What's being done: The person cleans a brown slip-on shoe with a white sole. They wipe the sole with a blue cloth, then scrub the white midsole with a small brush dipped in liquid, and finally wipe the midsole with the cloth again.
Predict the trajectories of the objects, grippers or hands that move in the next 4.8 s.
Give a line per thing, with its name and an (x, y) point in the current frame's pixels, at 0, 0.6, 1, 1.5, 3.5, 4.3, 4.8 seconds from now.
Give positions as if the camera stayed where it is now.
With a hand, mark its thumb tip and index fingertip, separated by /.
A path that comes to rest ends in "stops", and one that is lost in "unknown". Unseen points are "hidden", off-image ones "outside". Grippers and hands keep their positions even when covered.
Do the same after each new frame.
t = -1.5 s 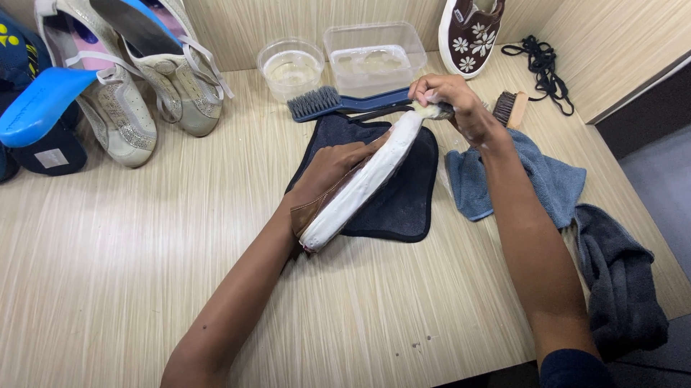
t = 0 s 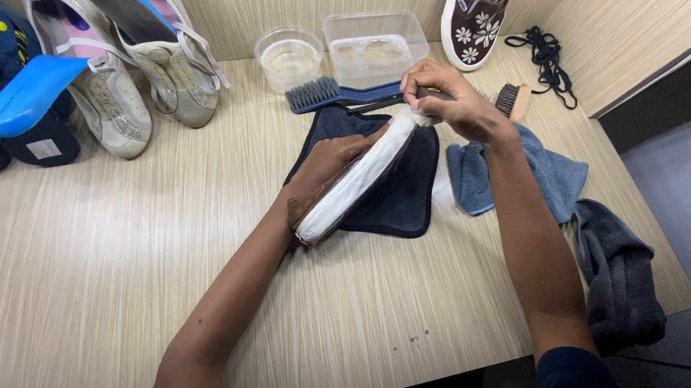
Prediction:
brown slip-on shoe with white sole: (355, 179) (357, 180) (355, 177) (357, 177) (344, 155) (349, 151) (341, 162)
small dark-backed scrubbing brush: (429, 101) (429, 100) (432, 89) (426, 103) (385, 31) (384, 64) (383, 89)
left hand: (365, 164)/(391, 124) (362, 164)/(389, 132) (365, 163)/(391, 126) (363, 164)/(392, 128) (348, 133)/(365, 99) (358, 133)/(367, 98) (352, 137)/(369, 110)
right hand: (418, 106)/(413, 111) (414, 103)/(415, 110) (413, 88)/(414, 96) (420, 95)/(419, 104) (376, 27)/(406, 21) unknown

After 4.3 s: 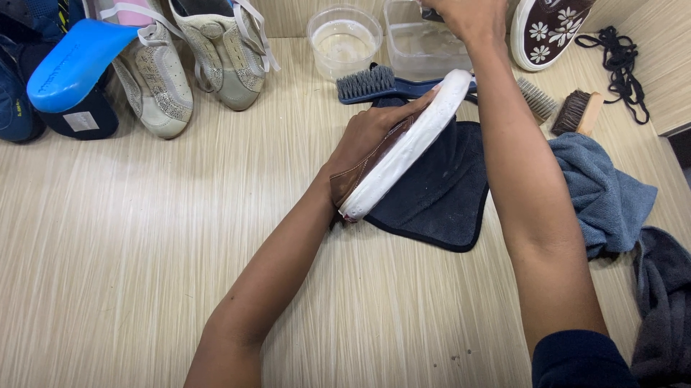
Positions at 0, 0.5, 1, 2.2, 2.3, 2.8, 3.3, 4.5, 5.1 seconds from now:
brown slip-on shoe with white sole: (402, 149) (390, 158) (379, 173) (414, 140) (406, 142) (405, 151) (424, 125) (394, 154) (380, 177)
small dark-backed scrubbing brush: (462, 56) (464, 88) (409, 170) (376, 209) (365, 215) (360, 244) (390, 170) (398, 148) (423, 125)
left hand: (415, 130)/(431, 92) (404, 132)/(430, 105) (409, 135)/(435, 109) (403, 128)/(417, 113) (404, 126)/(420, 111) (406, 127)/(431, 104) (407, 129)/(409, 123) (407, 128)/(396, 126) (400, 132)/(400, 135)

